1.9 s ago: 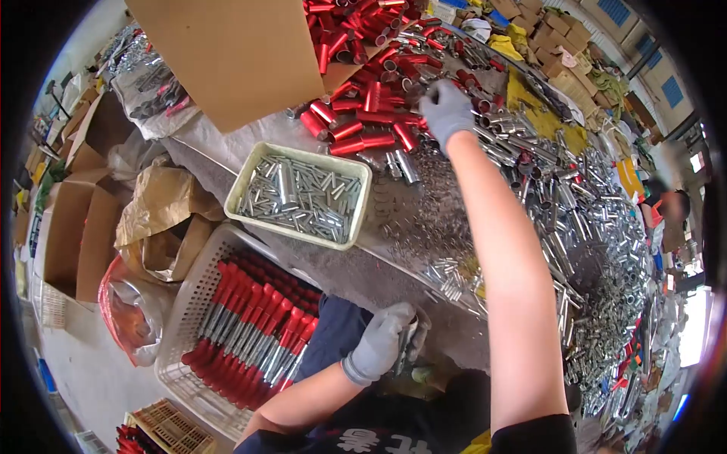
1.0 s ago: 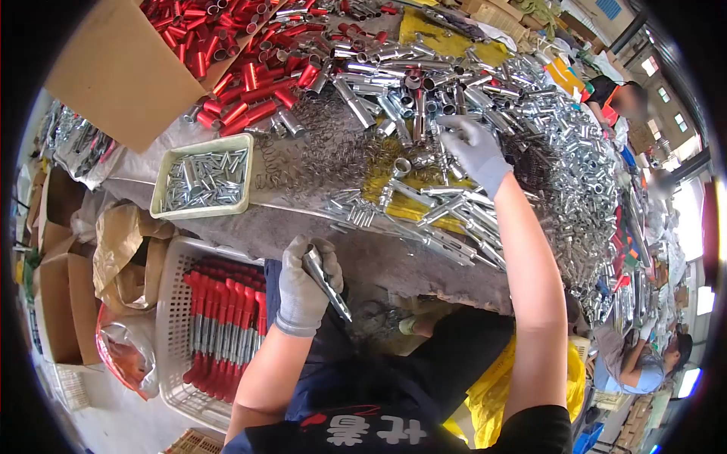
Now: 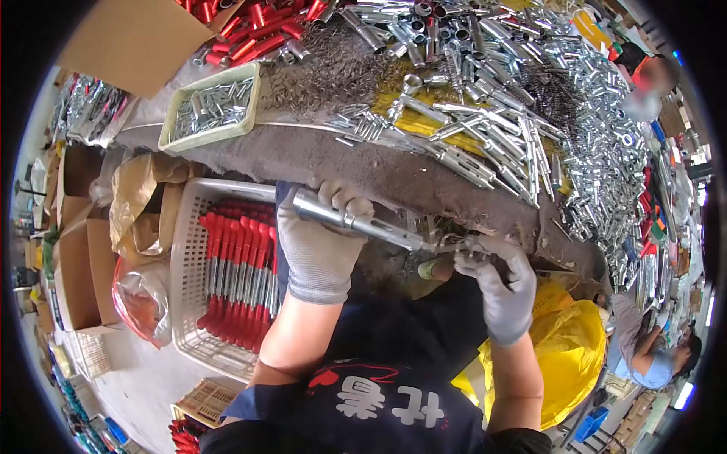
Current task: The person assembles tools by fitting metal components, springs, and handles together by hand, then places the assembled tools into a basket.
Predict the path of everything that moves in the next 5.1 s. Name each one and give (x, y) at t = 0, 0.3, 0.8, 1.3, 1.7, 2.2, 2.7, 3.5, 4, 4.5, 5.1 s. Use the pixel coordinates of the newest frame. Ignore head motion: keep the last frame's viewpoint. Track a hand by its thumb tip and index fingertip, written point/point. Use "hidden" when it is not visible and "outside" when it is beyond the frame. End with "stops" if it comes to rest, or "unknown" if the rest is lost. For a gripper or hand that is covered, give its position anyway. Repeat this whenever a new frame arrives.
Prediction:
slotted steel tool barrel: (358, 221) (368, 218) (415, 241) (364, 284) (383, 290) (387, 317) hidden hidden hidden hidden hidden
chrome outer tube: hidden hidden hidden (469, 29) (516, 161) (402, 270) (355, 287) (369, 318) (359, 288) (349, 268) (404, 283)
red metal sleeve: hidden hidden hidden hidden hidden hidden hidden hidden hidden (250, 11) (469, 286)
left hand: (295, 187)/(311, 182) (309, 193)/(321, 186) (370, 224)/(407, 228) (367, 289)/(373, 286) (384, 305)/(387, 300) (386, 326)/(387, 317) (352, 264)/(363, 257) (365, 290)/(373, 281) (355, 286)/(362, 270) (335, 272)/(357, 274) (399, 300)/(393, 296)
right hand: (478, 265)/(479, 244) (475, 256)/(474, 236) (449, 246)/(441, 219) (473, 41)/(486, 33) (535, 147)/(504, 133) (402, 269)/(400, 254) (352, 191)/(361, 185) (370, 303)/(370, 300) (285, 79)/(285, 70) (254, 12)/(259, 3) (465, 295)/(468, 266)

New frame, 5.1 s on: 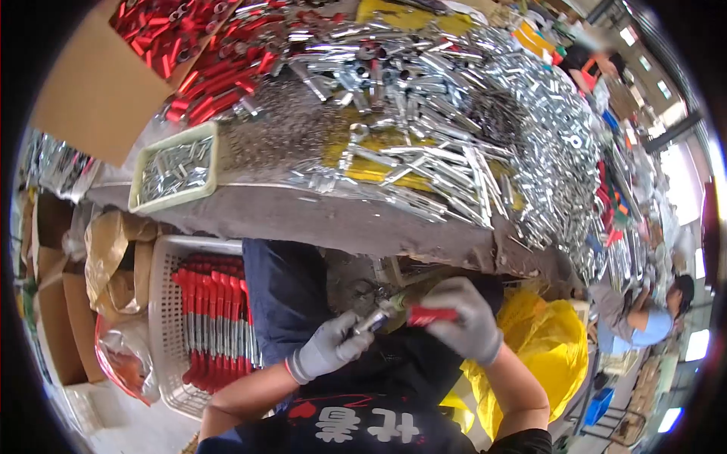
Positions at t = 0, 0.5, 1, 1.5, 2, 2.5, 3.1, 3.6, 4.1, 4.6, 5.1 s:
chrome outer tube: (373, 321) (384, 297) (365, 284) (414, 360) hidden hidden (357, 359) (330, 377) (257, 327) (327, 334) (329, 293)
red metal sleeve: (432, 316) (409, 282) (379, 259) (430, 364) (408, 337) (401, 328) (383, 359) (358, 379) (353, 342) (367, 339) (389, 318)
red pistol-grip handle: hidden hidden hidden hidden hidden hidden (481, 355) (432, 331) (402, 356) (424, 348) (436, 346)
left hand: (371, 338)/(364, 334) (412, 304)/(404, 268) (394, 289)/(386, 279) (425, 370)/(427, 354) (418, 343)/(416, 333) (409, 344)/(409, 331) (371, 369)/(366, 354) (341, 404)/(338, 396) (313, 335)/(313, 328) (330, 336)/(343, 319) (352, 301)/(359, 288)
right hand: (430, 324)/(428, 299) (449, 245)/(447, 226) (468, 126)/(471, 124) (470, 364)/(475, 357) (507, 357)/(506, 359) (516, 337)/(512, 339) (470, 370)/(478, 343) (410, 366)/(398, 367) (392, 356)/(390, 339) (418, 352)/(396, 356) (424, 350)/(409, 339)

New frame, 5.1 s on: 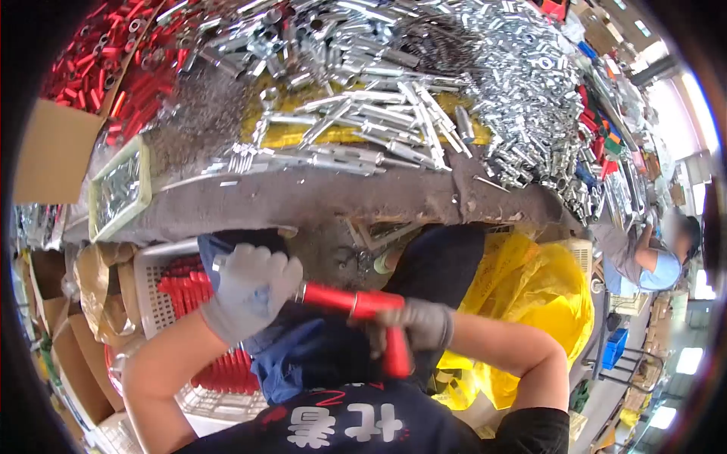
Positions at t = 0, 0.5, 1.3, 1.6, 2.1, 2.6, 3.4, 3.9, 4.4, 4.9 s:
chrome outer tube: (256, 279) (324, 330) (399, 234) (416, 271) (422, 264) (392, 300) (311, 339) (312, 339) (321, 342) (248, 303)
red metal sleeve: (328, 297) (357, 329) hidden hidden hidden hidden hidden hidden hidden (299, 334)
red pistol-grip handle: (390, 323) (425, 309) (377, 305) (337, 280) (344, 262) (316, 296) (217, 353) (220, 347) (222, 345) (338, 361)
steel nozzle tip: hidden hidden (515, 183) (480, 243) (454, 246) (425, 284) (381, 308) (356, 320) (363, 329) hidden
threaded steel cap: hidden hidden hidden hidden hidden (569, 86) (343, 328) (334, 329) (341, 335) (203, 278)
left hand: (286, 283)/(291, 268) (339, 342)/(337, 326) (407, 240)/(410, 231) (429, 288)/(428, 244) (423, 280)/(436, 235) (392, 316)/(405, 276) (315, 355)/(322, 316) (318, 350)/(324, 315) (322, 355)/(330, 316) (189, 259)/(210, 256)
right hand: (372, 331)/(360, 317) (411, 326)/(405, 293) (517, 187)/(521, 180) (491, 250)/(493, 228) (547, 120)/(544, 106) (555, 85)/(562, 92) (353, 337)/(351, 309) (348, 329)/(335, 306) (343, 340)/(343, 320) (349, 362)/(326, 336)

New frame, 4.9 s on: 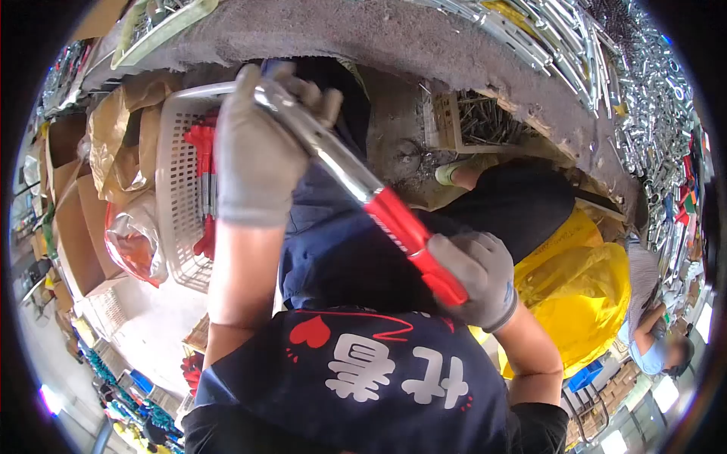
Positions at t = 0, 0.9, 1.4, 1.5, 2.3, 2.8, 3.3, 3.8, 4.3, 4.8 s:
chrome outer tube: (332, 153) (439, 161) (433, 174) (433, 173) hidden hidden (185, 153) (268, 207) hidden hidden
red metal sleeve: (396, 221) (469, 187) (447, 189) (445, 187) hidden hidden (221, 178) hidden hidden hidden
red pistol-grip handle: (443, 278) (492, 227) (469, 212) (469, 210) hidden hidden (245, 213) hidden hidden hidden
left hand: (253, 71)/(289, 74) (412, 134)/(429, 134) (423, 158)/(438, 165) (422, 154)/(436, 159) (456, 162)/(456, 156) (448, 135)/(445, 128) (237, 194)/(229, 185) (281, 240)/(272, 224) (234, 173)/(239, 175) outside
right hand: (431, 277)/(435, 236) (498, 198)/(480, 196) (454, 204)/(461, 195) (453, 203)/(459, 195) (421, 182)/(425, 169) (434, 188)/(433, 172) (333, 223)/(342, 186) (437, 212)/(428, 195) (677, 232)/(682, 231) (672, 212)/(677, 211)

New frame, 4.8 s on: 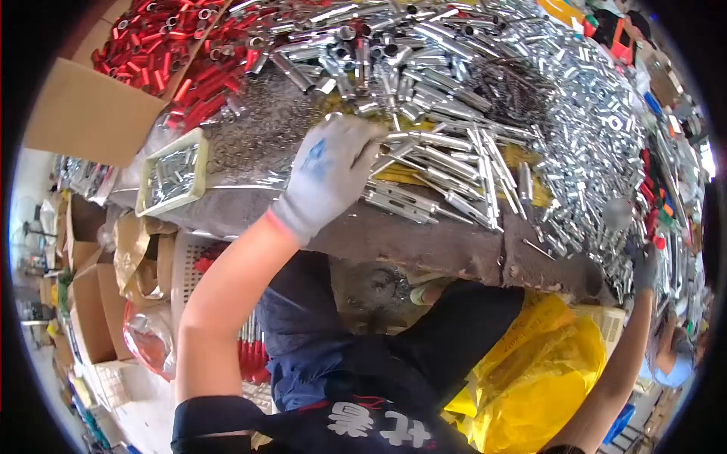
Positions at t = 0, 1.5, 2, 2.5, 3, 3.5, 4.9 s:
slotted steel inner tube: hidden (488, 267) (499, 318) (391, 358) (375, 398) (304, 311) hidden
steel tool barrel: hidden hidden (335, 39) (358, 358) (365, 377) (304, 312) (373, 327)
left hand: (367, 145)/(375, 135) (325, 91)/(343, 78) (329, 80)/(336, 71) (363, 370)/(367, 351) (380, 393)/(378, 379) (326, 323)/(320, 318) (343, 326)/(358, 310)
right hand: (641, 248)/(647, 243) (472, 298)/(471, 273) (490, 350)/(489, 313) (394, 378)/(396, 356) (428, 370)/(398, 348) (398, 152)/(405, 138) (392, 333)/(397, 315)

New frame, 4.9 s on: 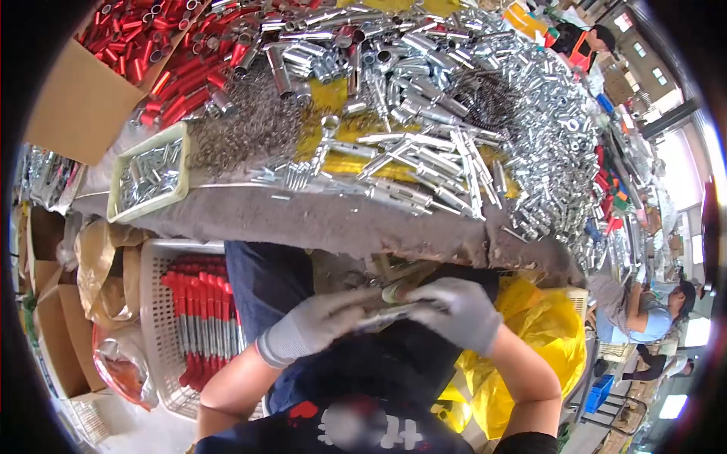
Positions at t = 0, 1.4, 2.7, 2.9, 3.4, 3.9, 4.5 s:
chrome outer tube: hidden (440, 309) (334, 342) (343, 355) (355, 366) (341, 319) (336, 319)
left hand: (363, 317)/(372, 301) (379, 360)/(385, 340) (324, 313)/(338, 308) (332, 327)/(344, 325) (345, 341)/(354, 333) (348, 339)/(350, 315) (331, 326)/(345, 323)
right hand: (413, 316)/(413, 299) (435, 322)/(423, 302) (284, 208)/(283, 198) (284, 203)/(279, 190) (355, 360)/(355, 353) (353, 246)/(344, 231) (212, 80)/(211, 64)

